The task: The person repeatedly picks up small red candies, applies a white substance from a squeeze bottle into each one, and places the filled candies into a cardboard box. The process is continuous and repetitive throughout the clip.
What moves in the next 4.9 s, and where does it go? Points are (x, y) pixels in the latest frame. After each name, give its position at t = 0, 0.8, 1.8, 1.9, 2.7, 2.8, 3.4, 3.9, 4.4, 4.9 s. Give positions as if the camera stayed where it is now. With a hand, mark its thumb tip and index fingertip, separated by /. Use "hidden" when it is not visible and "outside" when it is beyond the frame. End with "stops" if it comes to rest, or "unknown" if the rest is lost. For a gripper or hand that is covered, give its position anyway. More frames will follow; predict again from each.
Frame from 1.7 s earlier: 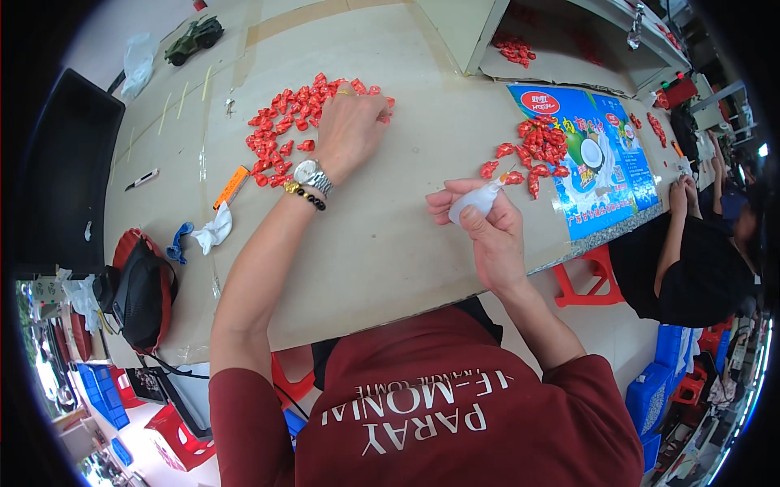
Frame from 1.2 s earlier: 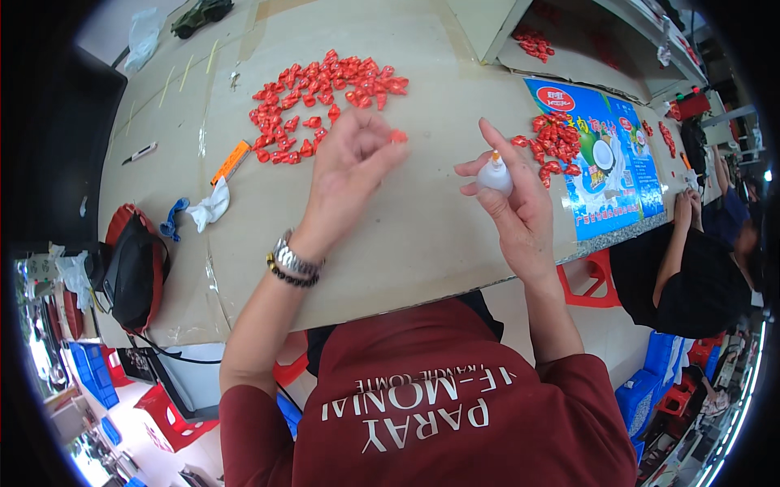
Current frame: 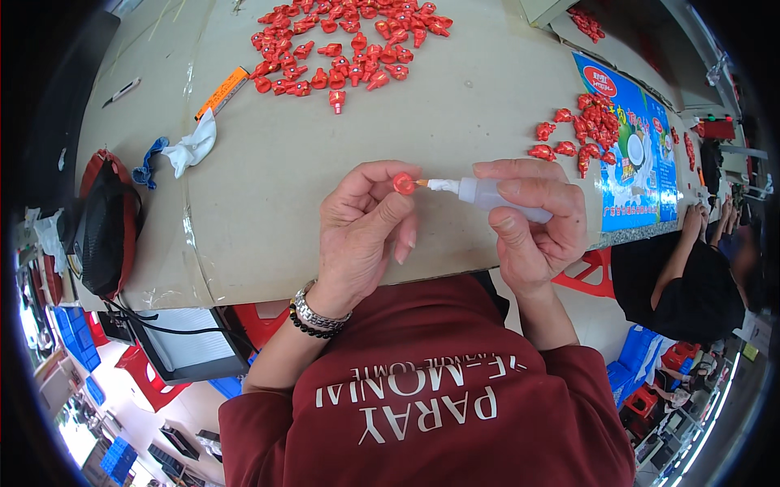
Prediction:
white squeeze bottle with needle tip: (497, 196) (496, 195) (499, 197) (498, 197) (519, 183) (520, 184) (484, 199) (490, 201) (488, 201) (497, 192)
red cone-shaped piece: (403, 184) (409, 183) (408, 181) (408, 181) (394, 185) (392, 185) (389, 187) (388, 182) stops
right hand: (488, 213)/(511, 184) (486, 211)/(509, 187) (487, 213)/(514, 188) (485, 210)/(512, 189) (525, 199)/(546, 172) (526, 201)/(547, 173) (471, 220)/(500, 192) (479, 222)/(509, 194) (477, 220)/(506, 196) (489, 205)/(518, 182)

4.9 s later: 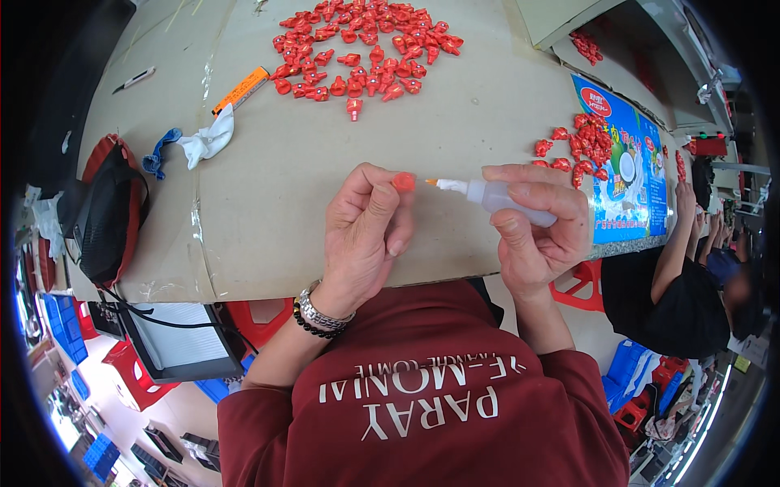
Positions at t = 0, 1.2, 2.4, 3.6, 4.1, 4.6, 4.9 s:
white squeeze bottle with needle tip: (502, 198) (608, 64) (495, 198) (492, 227) (477, 215) stops
red cone-shaped piece: (403, 183) (396, 176) (412, 197) (420, 208) (422, 206) (428, 200) (431, 198)
red rounded piece with gold marks: hidden hidden (434, 194) (433, 211) (431, 207) (435, 203) (438, 202)
left hand: (385, 184)/(403, 187) (368, 175)/(386, 186) (390, 188)/(404, 199) (410, 209)/(402, 215) (411, 195)/(403, 210) (417, 196)/(408, 207) (419, 191)/(412, 205)
right hand: (495, 211)/(521, 190) (590, 64)/(601, 63) (440, 205)/(443, 182) (434, 225)/(443, 203) (425, 223)/(441, 201) (425, 220)/(444, 201) (426, 216)/(443, 196)

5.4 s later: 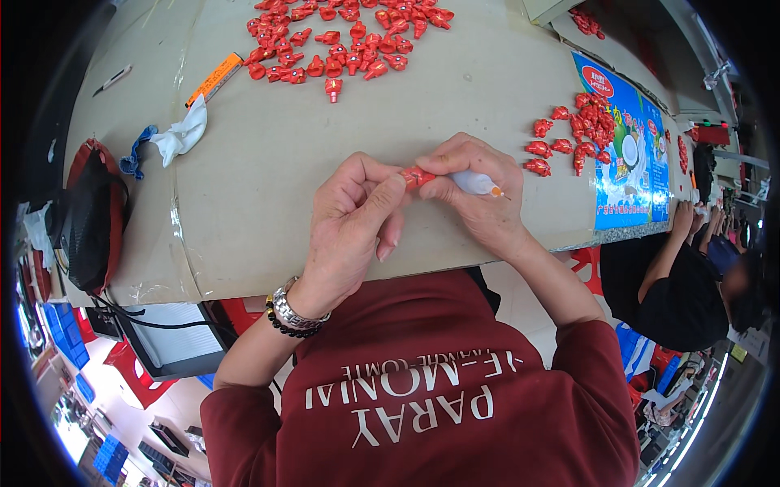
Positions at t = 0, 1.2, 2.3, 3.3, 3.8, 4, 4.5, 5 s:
white squeeze bottle with needle tip: (474, 183) (567, 150) (491, 164) (476, 168) (476, 169) stops
red cone-shaped piece: (409, 179) (520, 133) (536, 133) stops
red rounded piece with gold marks: (424, 178) (534, 132) hidden (547, 136) stops
red cone-shaped piece: (333, 89) (331, 87) (379, 170) (382, 173) (377, 169) stops
left hand: (395, 178)/(401, 185) (339, 101)/(314, 88) (371, 166)/(381, 157) (372, 168)/(386, 163) (372, 166)/(374, 158) (371, 171)/(368, 159) (365, 170)/(360, 156) (362, 166)/(381, 161)
right hand: (419, 190)/(424, 166) (537, 140)/(541, 126) (502, 174)/(506, 152) (494, 181)/(489, 159) (494, 181)/(492, 161) (495, 187)/(494, 167) (487, 185)/(483, 168) (483, 187)/(492, 167)

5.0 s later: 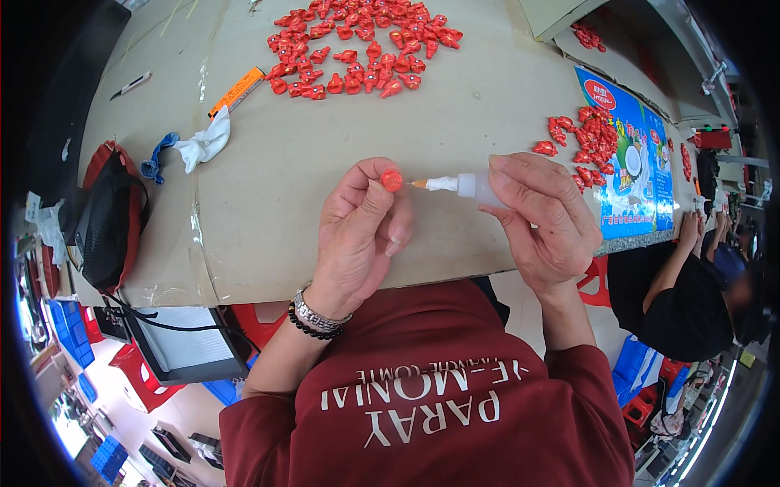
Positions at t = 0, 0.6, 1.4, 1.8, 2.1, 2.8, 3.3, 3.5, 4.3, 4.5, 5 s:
white squeeze bottle with needle tip: (485, 187) (479, 185) (629, 70) (612, 51) (621, 79) (510, 188) (499, 177) (498, 176) (481, 177) stops
red cone-shaped piece: (391, 180) (396, 186) (396, 175) (397, 174) (417, 174) (417, 192) (423, 198) (424, 202) stops
red rounded piece with gold marks: hidden hidden hidden hidden (606, 62) (445, 190) (437, 198) (440, 204) (433, 210) stops
left hand: (381, 179)/(398, 175) (375, 173)/(408, 183) (382, 168)/(399, 180) (383, 170)/(398, 180) (400, 174)/(414, 173) (406, 195)/(415, 184) (417, 203)/(415, 192) (418, 206)/(419, 196) (422, 213)/(418, 209) stops
right hand: (492, 199)/(501, 180) (498, 194)/(492, 180) (613, 61)/(616, 60) (596, 49)/(605, 53) (612, 60)/(610, 58) (455, 189)/(458, 182) (445, 192)/(459, 193) (449, 197)/(463, 195) (436, 202)/(458, 201) (433, 202)/(456, 197) (429, 203)/(451, 193)

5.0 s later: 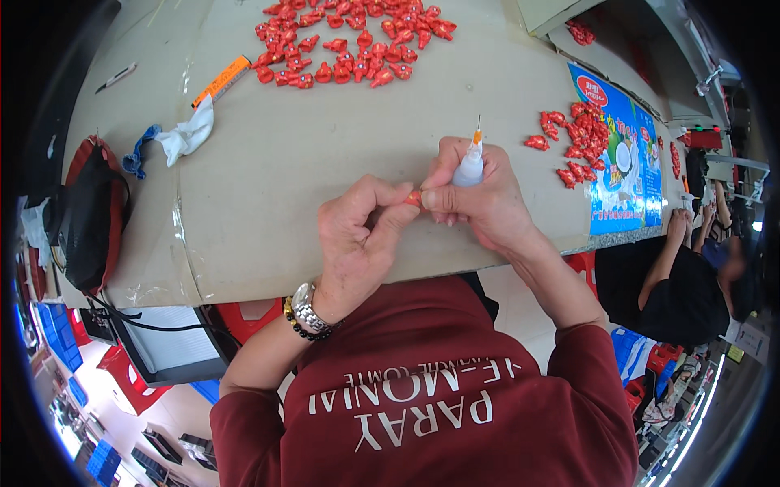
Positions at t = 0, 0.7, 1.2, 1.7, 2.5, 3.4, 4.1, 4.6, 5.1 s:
white squeeze bottle with needle tip: (469, 169) (556, 163) (575, 171) (546, 169) (494, 172) (469, 175) (480, 177) stops
red cone-shaped piece: (412, 197) (498, 167) (523, 161) hidden hidden (533, 146) stops
red rounded piece with gold marks: (420, 198) (512, 172) (534, 166) hidden hidden (544, 149) stops
red cone-shaped piece: (383, 77) (383, 77) (386, 75) (404, 107) (380, 171) (386, 176) stops
left hand: (410, 202)/(406, 204) (396, 165)/(383, 129) (389, 81)/(385, 65) (407, 111)/(406, 111) (367, 165)/(391, 175) (365, 172)/(394, 184) (373, 172)/(393, 183) (377, 174)/(395, 167) (383, 181)/(394, 165)
right hand: (419, 196)/(442, 185) (515, 169)/(533, 169) (545, 167)/(553, 167) (521, 178)/(541, 143) (480, 182)/(497, 152) (492, 189)/(487, 165) (498, 191)/(499, 168) stops

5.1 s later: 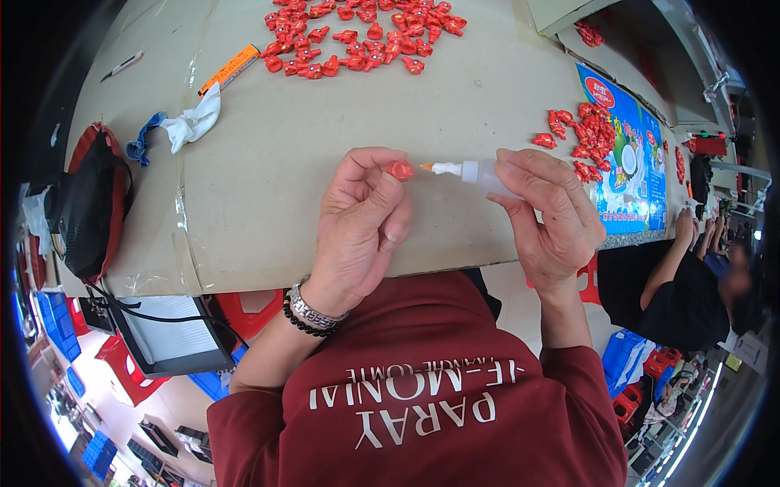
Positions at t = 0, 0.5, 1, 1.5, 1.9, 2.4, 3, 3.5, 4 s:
white squeeze bottle with needle tip: (490, 175) (493, 185) (494, 185) (512, 175) (616, 106) (601, 48) (583, 109) (504, 167) (484, 176)
red rounded piece with gold marks: hidden hidden hidden hidden hidden hidden (551, 89) (439, 164) (427, 174)
left hand: (391, 173)/(402, 157) (393, 175)/(396, 162) (397, 174)/(398, 159) (389, 174)/(396, 159) (386, 177)/(394, 166) (384, 177)/(393, 173) (387, 162)/(401, 157) (405, 177)/(408, 167) (402, 187)/(402, 177)
right hand: (508, 187)/(511, 167) (510, 197)/(513, 179) (511, 198)/(512, 179) (520, 186)/(528, 163) (593, 95)/(611, 84) (585, 45)/(592, 46) (555, 89)/(556, 80) (447, 160)/(453, 155) (438, 170)/(443, 172)

